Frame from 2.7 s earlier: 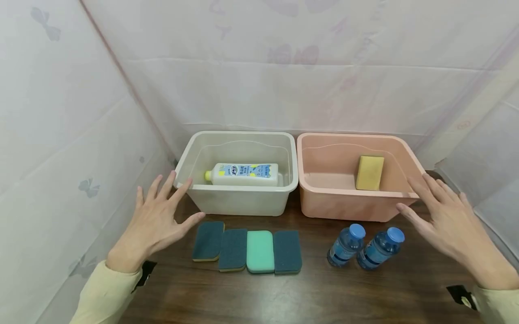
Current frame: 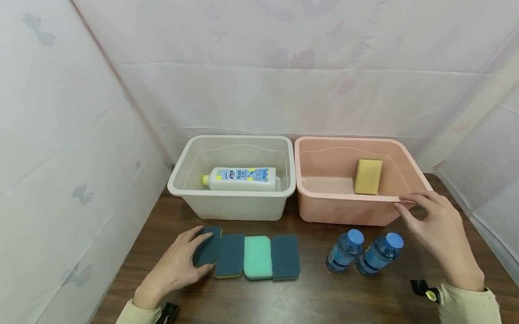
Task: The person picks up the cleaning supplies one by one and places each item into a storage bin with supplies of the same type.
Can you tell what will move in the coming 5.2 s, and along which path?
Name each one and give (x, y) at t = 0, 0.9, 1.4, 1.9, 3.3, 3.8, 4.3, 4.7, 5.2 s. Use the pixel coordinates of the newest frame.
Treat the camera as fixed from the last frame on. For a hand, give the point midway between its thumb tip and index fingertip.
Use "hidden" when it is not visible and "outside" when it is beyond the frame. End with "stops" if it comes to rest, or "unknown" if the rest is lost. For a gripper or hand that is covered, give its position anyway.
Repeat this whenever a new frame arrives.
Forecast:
dark green and yellow sponge: (208, 247) (207, 247) (207, 247) (203, 243) (213, 232) (224, 230) (235, 229) (250, 223) (258, 219)
left hand: (205, 250) (205, 253) (205, 253) (202, 249) (214, 236) (225, 236) (238, 235) (253, 230) (260, 226)

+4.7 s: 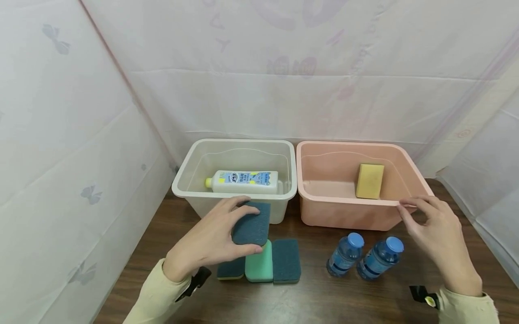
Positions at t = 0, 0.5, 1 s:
dark green and yellow sponge: (251, 224) (259, 221) (267, 219)
left hand: (254, 231) (261, 228) (269, 225)

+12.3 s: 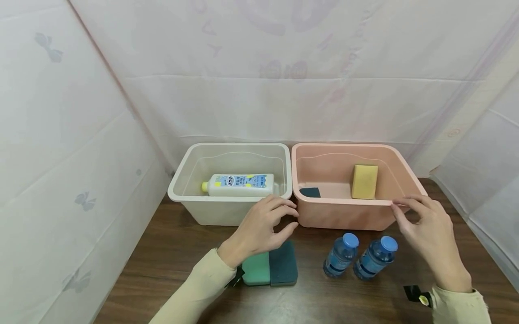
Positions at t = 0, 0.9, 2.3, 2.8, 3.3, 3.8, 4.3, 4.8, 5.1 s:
left hand: (291, 221) (280, 235) (234, 244) (227, 253) (230, 262) (231, 265) (231, 267) (226, 263) (224, 262)

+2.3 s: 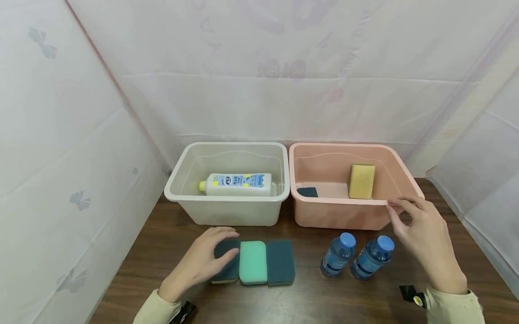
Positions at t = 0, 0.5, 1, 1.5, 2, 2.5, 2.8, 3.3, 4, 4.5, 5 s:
dark green and yellow sponge: (226, 260) (226, 260) (225, 260) (225, 260) (225, 260) (221, 256) (220, 253) (220, 251) (223, 247) (226, 244) (231, 241)
left hand: (231, 244) (224, 253) (227, 261) (228, 265) (228, 267) (223, 263) (221, 262) (222, 260) (225, 255) (228, 252) (231, 250)

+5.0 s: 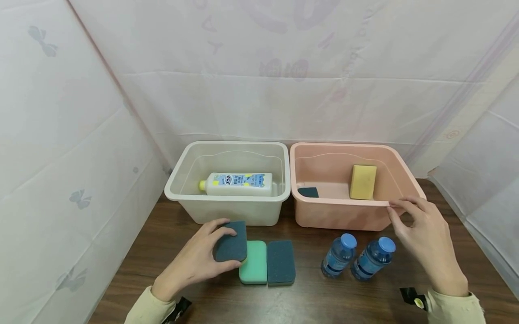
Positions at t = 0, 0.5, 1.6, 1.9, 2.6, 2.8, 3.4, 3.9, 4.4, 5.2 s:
dark green and yellow sponge: (231, 242) (236, 239) (246, 235) (247, 233) (252, 231) (253, 231) (257, 229) (263, 228) (268, 225) (274, 220)
left hand: (231, 250) (237, 248) (247, 244) (247, 243) (252, 240) unknown

